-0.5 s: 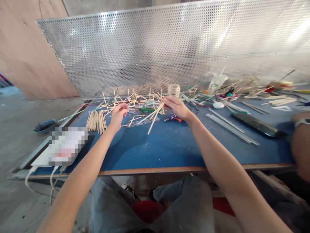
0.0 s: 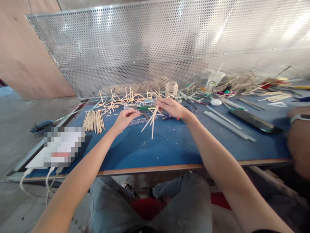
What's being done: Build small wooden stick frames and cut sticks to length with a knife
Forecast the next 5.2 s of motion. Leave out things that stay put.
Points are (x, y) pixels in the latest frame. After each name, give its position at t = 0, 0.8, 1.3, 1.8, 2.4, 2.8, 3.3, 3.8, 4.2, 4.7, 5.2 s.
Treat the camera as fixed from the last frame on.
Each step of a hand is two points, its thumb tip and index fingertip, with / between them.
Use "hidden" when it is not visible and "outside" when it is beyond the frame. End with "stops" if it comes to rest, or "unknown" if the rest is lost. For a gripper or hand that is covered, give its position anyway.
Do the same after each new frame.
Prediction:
small wooden stick frame: (155, 115) (150, 120) (141, 115) (142, 116) stops
left hand: (140, 113)/(141, 114) (146, 117)/(144, 115) (137, 110)/(136, 112) (137, 111)/(137, 111) stops
right hand: (157, 103)/(160, 109) (152, 105)/(153, 113) (147, 113)/(146, 110) (147, 112)/(145, 111) (148, 111)/(145, 110) (147, 112)/(144, 111) (146, 111)/(144, 110) (147, 126)/(149, 125) (147, 132)/(149, 130) (148, 133)/(149, 130) (152, 113)/(154, 114)

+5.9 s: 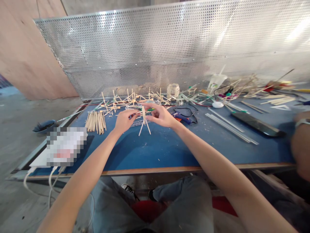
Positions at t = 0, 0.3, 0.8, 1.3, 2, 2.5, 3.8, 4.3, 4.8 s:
left hand: (141, 115)/(141, 113) (141, 115)/(141, 113) (141, 115)/(141, 113) (140, 115)/(141, 112) (144, 129)/(142, 130) (144, 129)/(142, 130) (140, 113)/(142, 111) stops
right hand: (146, 117)/(141, 105) (147, 113)/(142, 106) (146, 111)/(141, 105) (145, 111)/(140, 105) (146, 110)/(141, 105) (146, 110)/(141, 105) (146, 112)/(141, 104) (145, 119)/(141, 104) (145, 120)/(141, 104)

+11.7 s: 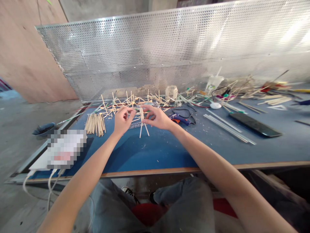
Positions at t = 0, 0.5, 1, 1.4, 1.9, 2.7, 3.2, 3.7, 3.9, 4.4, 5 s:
left hand: (135, 111)/(135, 112) (138, 113)/(139, 120) (144, 116)/(144, 122) (144, 115)/(144, 120) (144, 114)/(142, 122) (144, 114)/(144, 119) stops

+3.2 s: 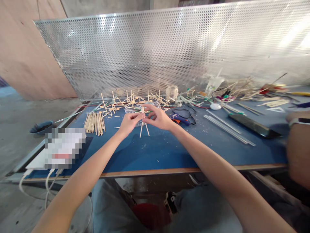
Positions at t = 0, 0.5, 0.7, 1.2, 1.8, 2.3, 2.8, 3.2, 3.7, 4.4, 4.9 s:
left hand: (145, 114)/(145, 119) (145, 115)/(146, 118) (145, 115)/(146, 118) (145, 115)/(146, 118) (145, 115)/(146, 118) (144, 113)/(145, 118) (143, 112)/(140, 120) stops
right hand: (144, 121)/(141, 106) (144, 121)/(141, 106) (144, 121)/(141, 106) (144, 121)/(141, 105) (143, 121)/(141, 105) (143, 120)/(142, 107) (143, 119)/(145, 118) stops

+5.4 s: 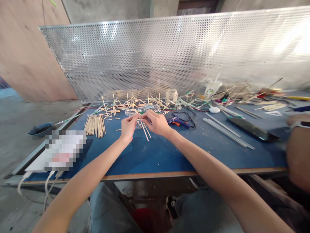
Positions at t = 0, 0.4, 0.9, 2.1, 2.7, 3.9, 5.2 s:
small wooden stick frame: (141, 122) (139, 119) (139, 114) (136, 114) (138, 120) (143, 123) (144, 123)
left hand: (140, 112)/(139, 120) (138, 111)/(140, 117) (139, 111)/(142, 114) (134, 110)/(135, 115) (140, 117)/(142, 118) (143, 119)/(143, 120) (144, 119)/(145, 120)
right hand: (142, 120)/(142, 119) (149, 113)/(148, 114) (153, 108)/(150, 111) (154, 109)/(154, 111) (145, 118)/(145, 121) (144, 122)/(145, 124) (146, 124)/(145, 125)

